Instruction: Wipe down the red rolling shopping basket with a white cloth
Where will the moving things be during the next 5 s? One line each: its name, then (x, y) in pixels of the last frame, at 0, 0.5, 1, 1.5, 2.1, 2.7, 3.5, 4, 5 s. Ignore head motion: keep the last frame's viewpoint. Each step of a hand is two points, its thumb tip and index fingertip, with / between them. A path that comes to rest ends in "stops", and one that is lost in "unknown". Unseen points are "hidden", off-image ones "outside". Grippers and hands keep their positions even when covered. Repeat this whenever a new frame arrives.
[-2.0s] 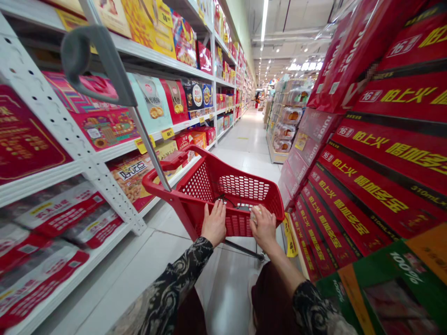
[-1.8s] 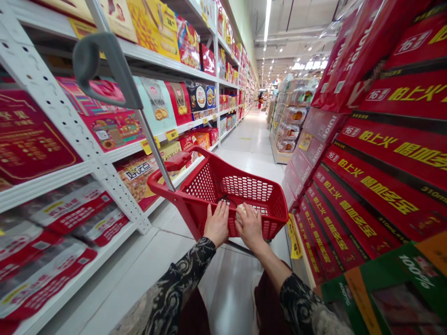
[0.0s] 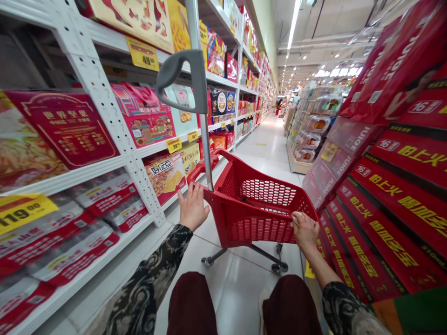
red shopping basket cart: (253, 207) (260, 206) (268, 204) (269, 204) (268, 203) (267, 204) (262, 203) (260, 201) (256, 199)
white cloth: (294, 221) (260, 211) (233, 201) (233, 155) (227, 190) (230, 196) (277, 214) (266, 213) (280, 214)
left hand: (207, 205)/(205, 186) (221, 210)/(220, 189) (228, 211)/(229, 192) (227, 213)/(229, 193) (212, 217)/(207, 196) (219, 208)/(218, 187) (239, 214)/(243, 198) (249, 223)/(253, 205) (262, 223)/(265, 205)
right hand: (295, 220)/(293, 213) (264, 211)/(259, 203) (238, 203)/(233, 190) (224, 173)/(214, 167) (223, 205)/(215, 202) (233, 199)/(226, 191) (280, 216)/(274, 206) (273, 217)/(265, 206) (282, 219)/(282, 204)

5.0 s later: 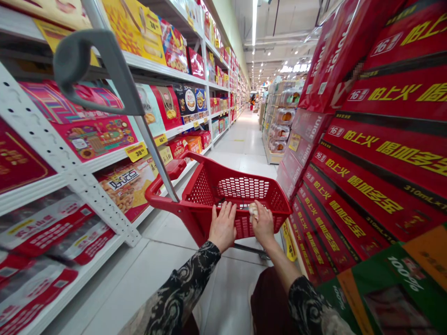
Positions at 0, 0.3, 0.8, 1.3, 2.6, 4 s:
red shopping basket cart: (227, 200) (226, 199) (222, 199) (221, 198) (230, 217) (229, 287)
white cloth: (253, 210) (238, 218) (243, 213) (212, 202) (217, 214) (172, 258)
left hand: (234, 224)/(236, 205) (237, 219)/(242, 202) (243, 221)/(243, 206) (212, 210)/(213, 201) (211, 216)/(211, 216) (152, 248)/(165, 234)
right hand: (255, 215)/(253, 200) (235, 219)/(238, 199) (250, 218)/(249, 203) (249, 223)/(246, 207) (268, 233)/(258, 216) (256, 279)/(250, 242)

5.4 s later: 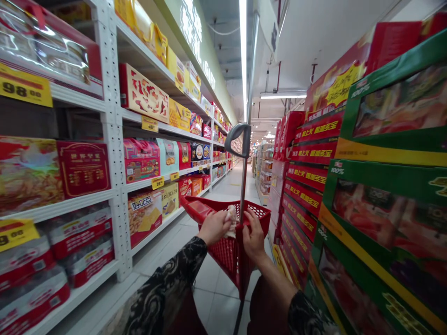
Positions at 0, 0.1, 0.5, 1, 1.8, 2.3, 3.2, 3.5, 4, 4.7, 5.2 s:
white cloth: (230, 220) (229, 219) (227, 224) (251, 212) (247, 219) (248, 219) (228, 215) (239, 216) (224, 217) (225, 221) (226, 212)
left hand: (230, 220)/(230, 222) (229, 219)/(230, 220) (224, 232)/(224, 221) (244, 234)/(238, 221) (233, 223)/(227, 211) (229, 223)/(223, 210) (216, 227)/(216, 210) (215, 229)/(216, 211) (214, 228)/(214, 212) (221, 223)/(226, 203) (225, 220)/(228, 208)
right hand: (245, 225)/(242, 210) (235, 223)/(231, 209) (227, 229)/(226, 218) (251, 215)/(250, 207) (252, 221)/(248, 212) (254, 225)/(248, 215) (232, 220)/(225, 209) (244, 221)/(237, 211) (230, 222)/(223, 213) (226, 222)/(222, 206) (250, 225)/(247, 209)

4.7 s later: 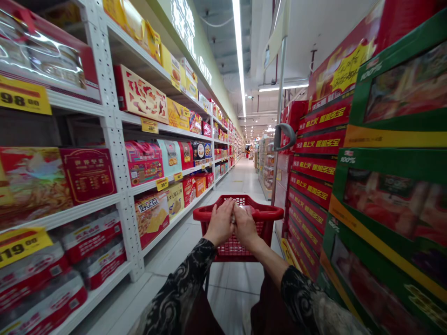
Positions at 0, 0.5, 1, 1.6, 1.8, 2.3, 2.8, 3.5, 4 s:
red shopping basket cart: (234, 231) (237, 229) (240, 227) (240, 228) (239, 229) (242, 228) (243, 227) (241, 226) (239, 226)
white cloth: (233, 220) (234, 211) (221, 214) (239, 206) (236, 210) (229, 210) (263, 212) (229, 205) (249, 209)
left hand: (229, 222)/(233, 201) (233, 218)/(235, 206) (219, 219)/(221, 208) (235, 205)/(239, 196) (233, 210)/(238, 203) (232, 209)/(232, 204) (264, 219)/(268, 214) (231, 208)/(231, 204) (250, 216)/(254, 209)
right hand: (234, 221)/(229, 204) (259, 223)/(255, 207) (260, 224)/(256, 208) (258, 228)/(254, 209) (258, 228)/(254, 210) (269, 225)/(269, 204) (274, 220)/(276, 200) (264, 221)/(261, 204) (258, 221)/(254, 204)

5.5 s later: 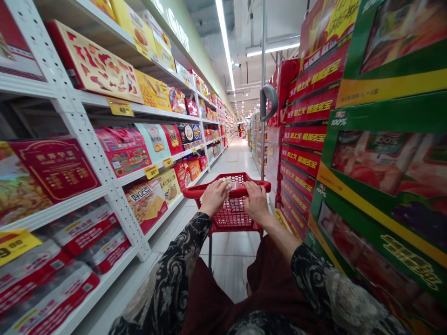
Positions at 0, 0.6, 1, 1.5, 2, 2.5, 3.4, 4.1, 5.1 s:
red shopping basket cart: (229, 203) (230, 204) (229, 203) (229, 207) (231, 207) (232, 207) (225, 208) (219, 208) (216, 208)
white cloth: (226, 185) (234, 189) (217, 192) (230, 190) (237, 189) (226, 190) (236, 187) (239, 186) (240, 188)
left hand: (229, 189)/(231, 183) (236, 192)/(236, 174) (217, 202)/(209, 185) (211, 197)/(206, 191) (223, 196)/(214, 194) (225, 201)/(223, 197) (225, 202)/(222, 196) (235, 206)/(225, 193) (231, 211)/(225, 197)
right hand: (248, 198)/(243, 183) (237, 191)/(232, 178) (223, 194)/(219, 189) (233, 193)/(228, 187) (244, 193)/(238, 187) (224, 194)/(224, 190) (238, 192)/(235, 187) (243, 187)/(240, 184) (243, 190)/(240, 186)

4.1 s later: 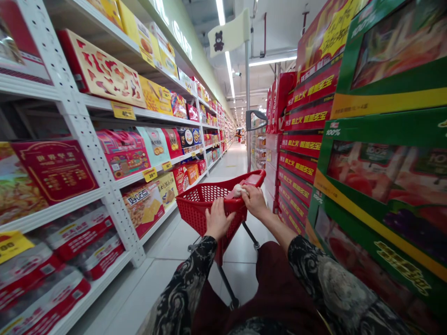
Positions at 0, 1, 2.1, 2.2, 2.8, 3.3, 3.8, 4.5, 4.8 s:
red shopping basket cart: (218, 212) (215, 212) (218, 216) (219, 216) (219, 215) (221, 219) stops
white cloth: (237, 191) (238, 192) (252, 192) (255, 192) (245, 195) (252, 194) (241, 200) (232, 204) (214, 214)
left hand: (233, 211)/(224, 197) (229, 216)/(224, 201) (234, 221)/(229, 204) (234, 222)/(228, 204) (234, 223)/(231, 205) (225, 230)/(223, 210) (205, 238)/(203, 218) (198, 240)/(194, 222) (204, 235)/(201, 216)
right hand: (242, 192)/(239, 189) (242, 194)/(239, 191) (256, 197)/(252, 191) (259, 196)/(254, 190) (252, 201)/(245, 195) (257, 200)/(251, 194) (247, 203)/(242, 200) (238, 207)/(233, 205) (219, 218)/(214, 214)

